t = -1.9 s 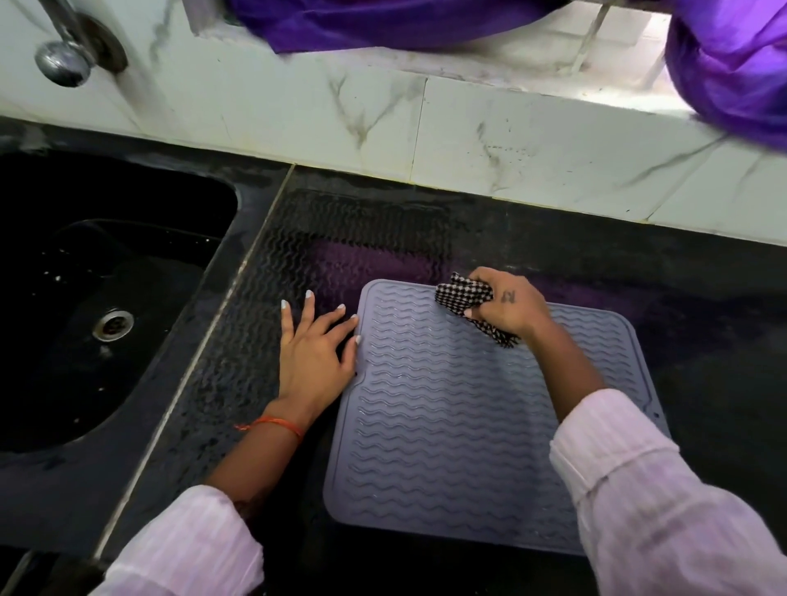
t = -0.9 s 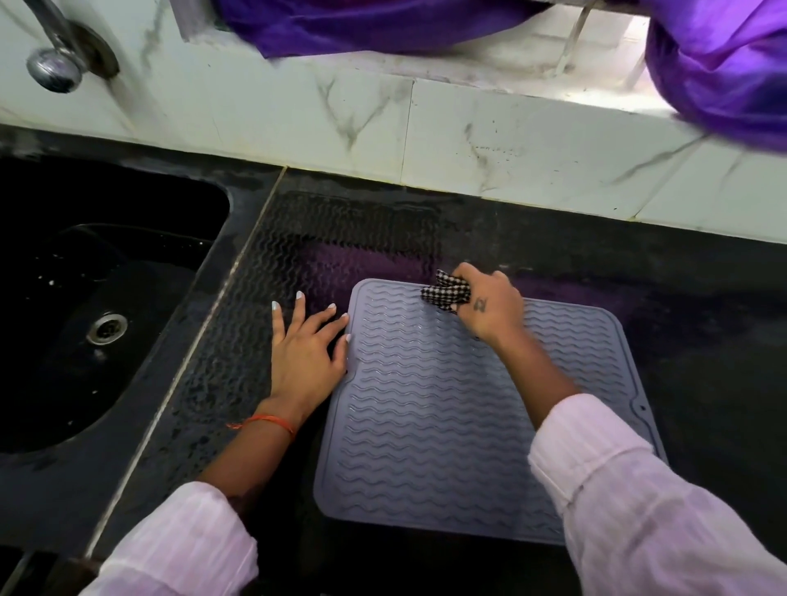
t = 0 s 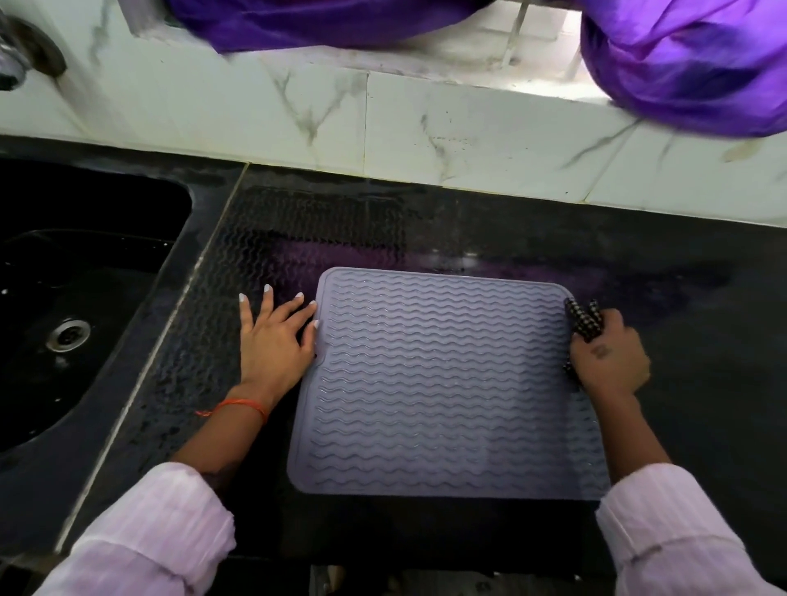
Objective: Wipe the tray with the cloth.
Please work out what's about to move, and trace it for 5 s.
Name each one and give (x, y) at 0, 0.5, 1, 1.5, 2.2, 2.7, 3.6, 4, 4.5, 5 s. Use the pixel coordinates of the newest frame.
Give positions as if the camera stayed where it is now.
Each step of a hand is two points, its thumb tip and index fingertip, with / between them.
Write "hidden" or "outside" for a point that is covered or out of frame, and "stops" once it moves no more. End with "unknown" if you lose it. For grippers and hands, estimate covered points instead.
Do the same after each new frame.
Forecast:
black and white checkered cloth: (584, 324) (417, 309) (353, 329) (583, 369) (314, 370) (513, 388) (348, 420) (313, 431) (350, 258) (344, 276)
right hand: (578, 338)/(602, 324) (418, 319)/(430, 297) (338, 325)/(354, 311) (590, 397)/(603, 374) (309, 387)/(328, 356) (504, 404)/(514, 372) (347, 439)/(364, 399) (296, 427)/(315, 396) (382, 267)/(357, 238) (367, 277)/(336, 251)

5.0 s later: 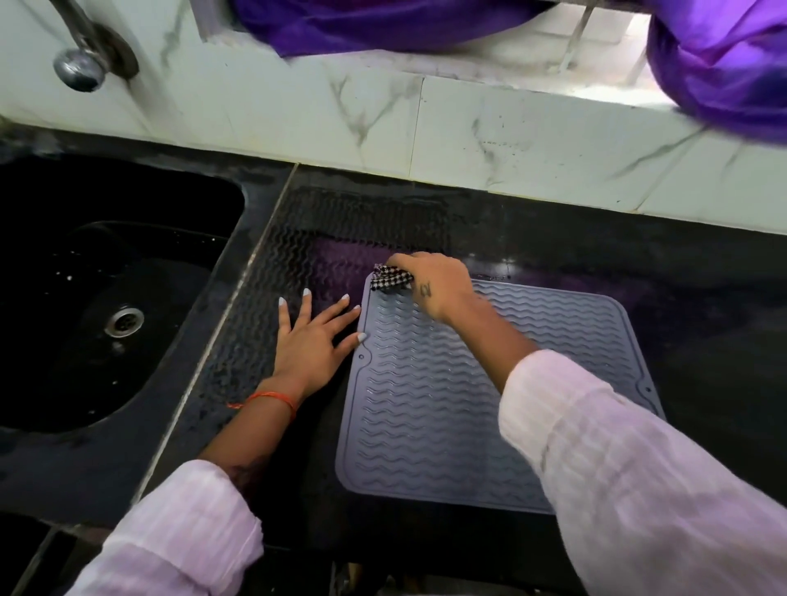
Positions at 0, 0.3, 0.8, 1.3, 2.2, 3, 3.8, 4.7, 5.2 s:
black and white checkered cloth: (392, 278) (383, 313) (379, 350) (378, 283) (371, 325) (364, 378) (412, 495) (456, 367) (452, 325)
left hand: (364, 329)/(357, 299) (363, 332)/(358, 298) (354, 333)/(351, 299) (354, 339)/(335, 298) (355, 338)/(326, 292) (333, 342)/(323, 305) (358, 339)/(348, 306) (426, 333)/(411, 297) (428, 335)/(412, 302)
right hand: (415, 280)/(386, 253) (406, 322)/(380, 295) (409, 352)/(372, 327) (403, 297)/(375, 259) (398, 341)/(363, 304) (394, 397)/(351, 356) (442, 528)/(395, 495) (494, 386)/(459, 356) (487, 334)/(452, 307)

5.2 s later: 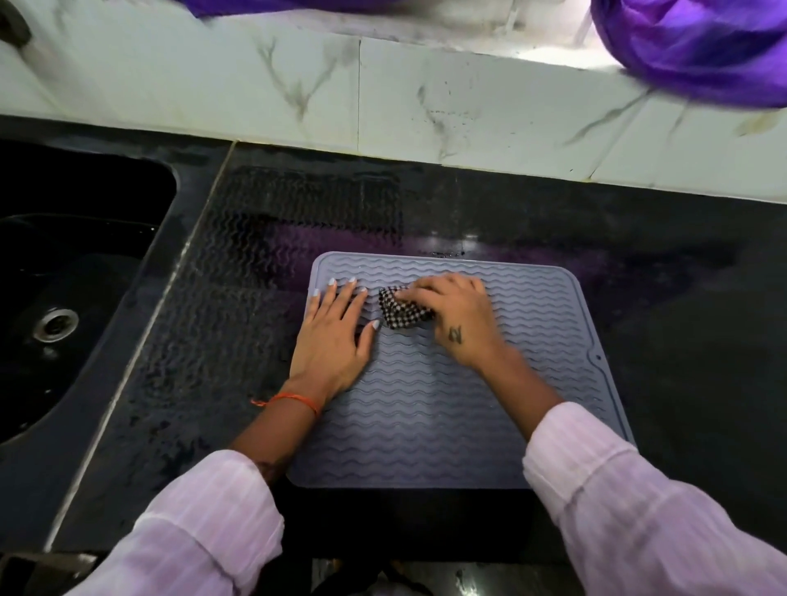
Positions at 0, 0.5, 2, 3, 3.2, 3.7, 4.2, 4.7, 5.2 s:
black and white checkered cloth: (403, 307) (404, 267) (450, 381) (516, 462) (515, 434) (509, 328) (504, 293) (534, 276) (550, 301)
left hand: (376, 319)/(362, 285) (375, 318)/(362, 286) (375, 321)/(361, 288) (384, 319)/(370, 284) (423, 317)/(408, 276) (428, 321)/(408, 288) stops
right hand: (439, 314)/(402, 288) (432, 282)/(404, 262) (491, 399)/(452, 366) (562, 470)/(528, 442) (556, 445)/(523, 416) (549, 342)/(519, 314) (532, 296)/(505, 277) (566, 289)/(543, 268) (590, 326)/(561, 291)

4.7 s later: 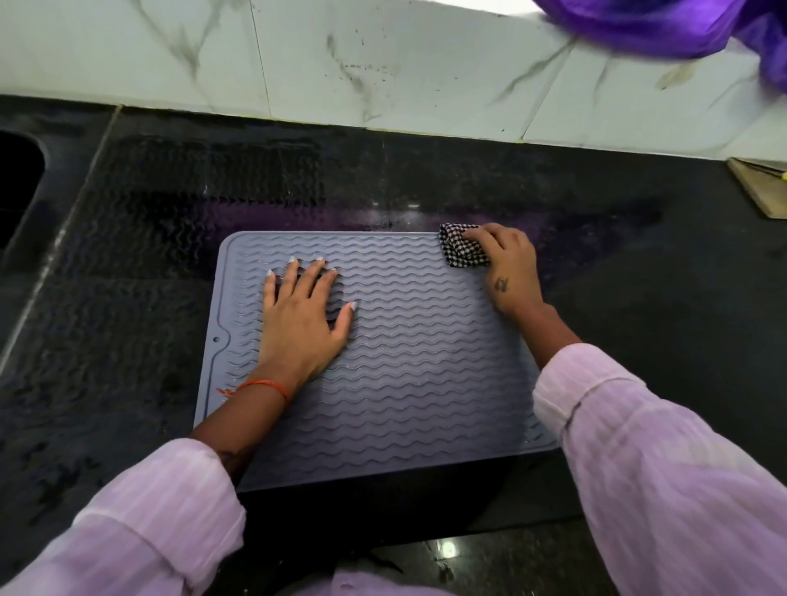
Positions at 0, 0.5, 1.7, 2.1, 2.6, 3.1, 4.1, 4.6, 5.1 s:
black and white checkered cloth: (464, 245) (477, 271) (478, 414) (366, 450) (229, 488) (224, 345) (235, 249) (517, 255) (444, 231)
left hand: (351, 301)/(331, 270) (351, 301)/(331, 267) (343, 301)/(328, 269) (253, 313)/(247, 281) (187, 316)/(182, 288) (168, 314)/(165, 287) (210, 316)/(201, 281) (217, 318)/(211, 293) (214, 317)/(211, 289)
right hand: (494, 256)/(473, 236) (516, 293)/(487, 259) (518, 448)/(493, 403) (402, 474)/(372, 440) (276, 482)/(228, 467) (265, 351)/(226, 332) (271, 265)/(233, 225) (524, 278)/(536, 248) (456, 249)/(462, 229)

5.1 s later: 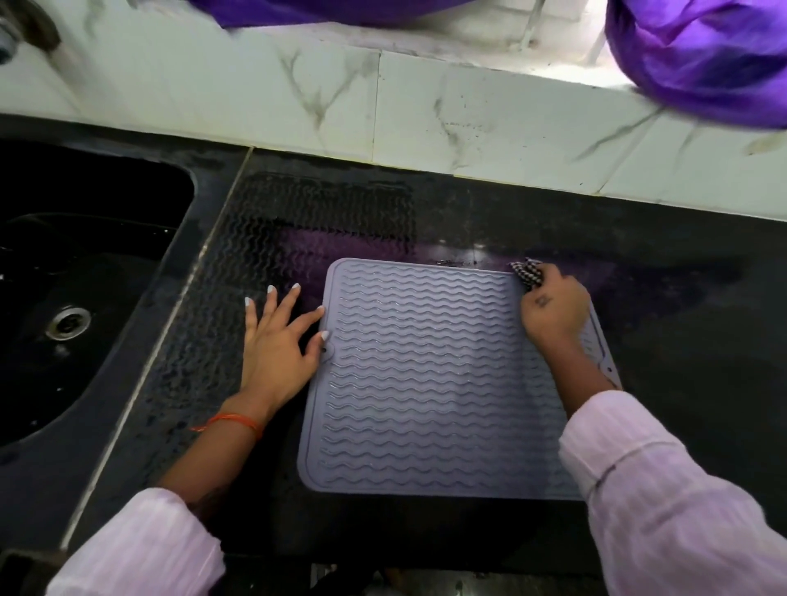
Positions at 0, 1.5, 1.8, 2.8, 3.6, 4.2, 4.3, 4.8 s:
black and white checkered cloth: (529, 273) (302, 463) (355, 491) (608, 368) (557, 293) (450, 273) (427, 270) (350, 267)
left hand: (326, 330)/(318, 305) (317, 334)/(307, 313) (344, 350)/(325, 314) (373, 354)/(354, 318) (360, 353)/(347, 320) (335, 360)/(319, 324) (336, 361)/(320, 323) (329, 360)/(318, 323)
right hand: (541, 291)/(546, 272) (338, 482)/(298, 458) (392, 511)/(348, 489) (632, 388)/(624, 354) (549, 276)/(562, 269) (454, 278)/(446, 254) (431, 274)/(421, 252) (356, 268)/(339, 245)

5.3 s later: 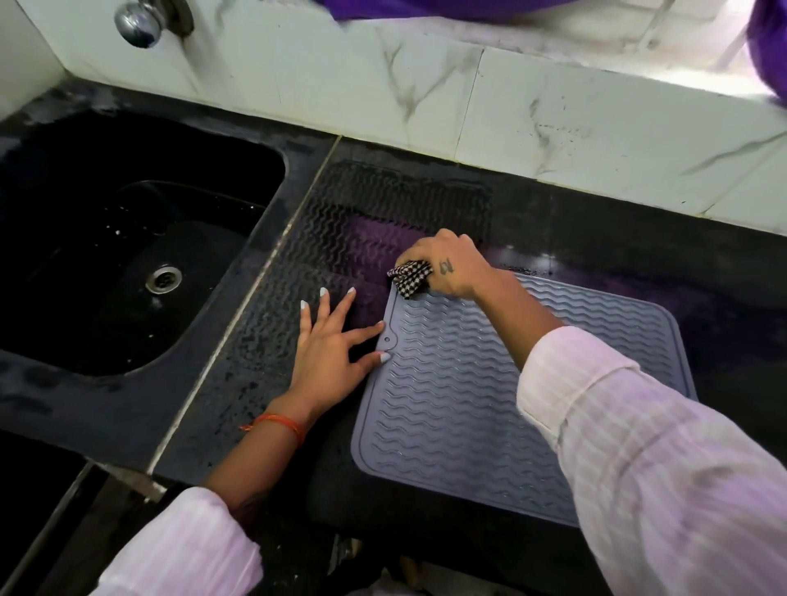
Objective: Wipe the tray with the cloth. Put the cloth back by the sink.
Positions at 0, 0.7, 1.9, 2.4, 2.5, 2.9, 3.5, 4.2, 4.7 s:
black and white checkered cloth: (411, 278) (402, 347) (442, 437) (474, 380) (457, 369) (330, 315) (83, 169) (51, 79) (21, 58)
left hand: (388, 347)/(383, 313) (354, 340)/(360, 315) (379, 360)/(377, 336) (447, 356)/(427, 310) (459, 367)/(431, 304) (326, 337)/(301, 257) (45, 174)/(46, 136) (53, 113)/(39, 77) (30, 70)/(10, 56)
right hand: (433, 269)/(394, 262) (415, 344)/(380, 328) (445, 444)/(409, 425) (485, 351)/(455, 356) (467, 339)/(438, 343) (339, 279)/(323, 293) (117, 162)/(108, 163) (71, 99)/(70, 77) (23, 73)/(41, 72)

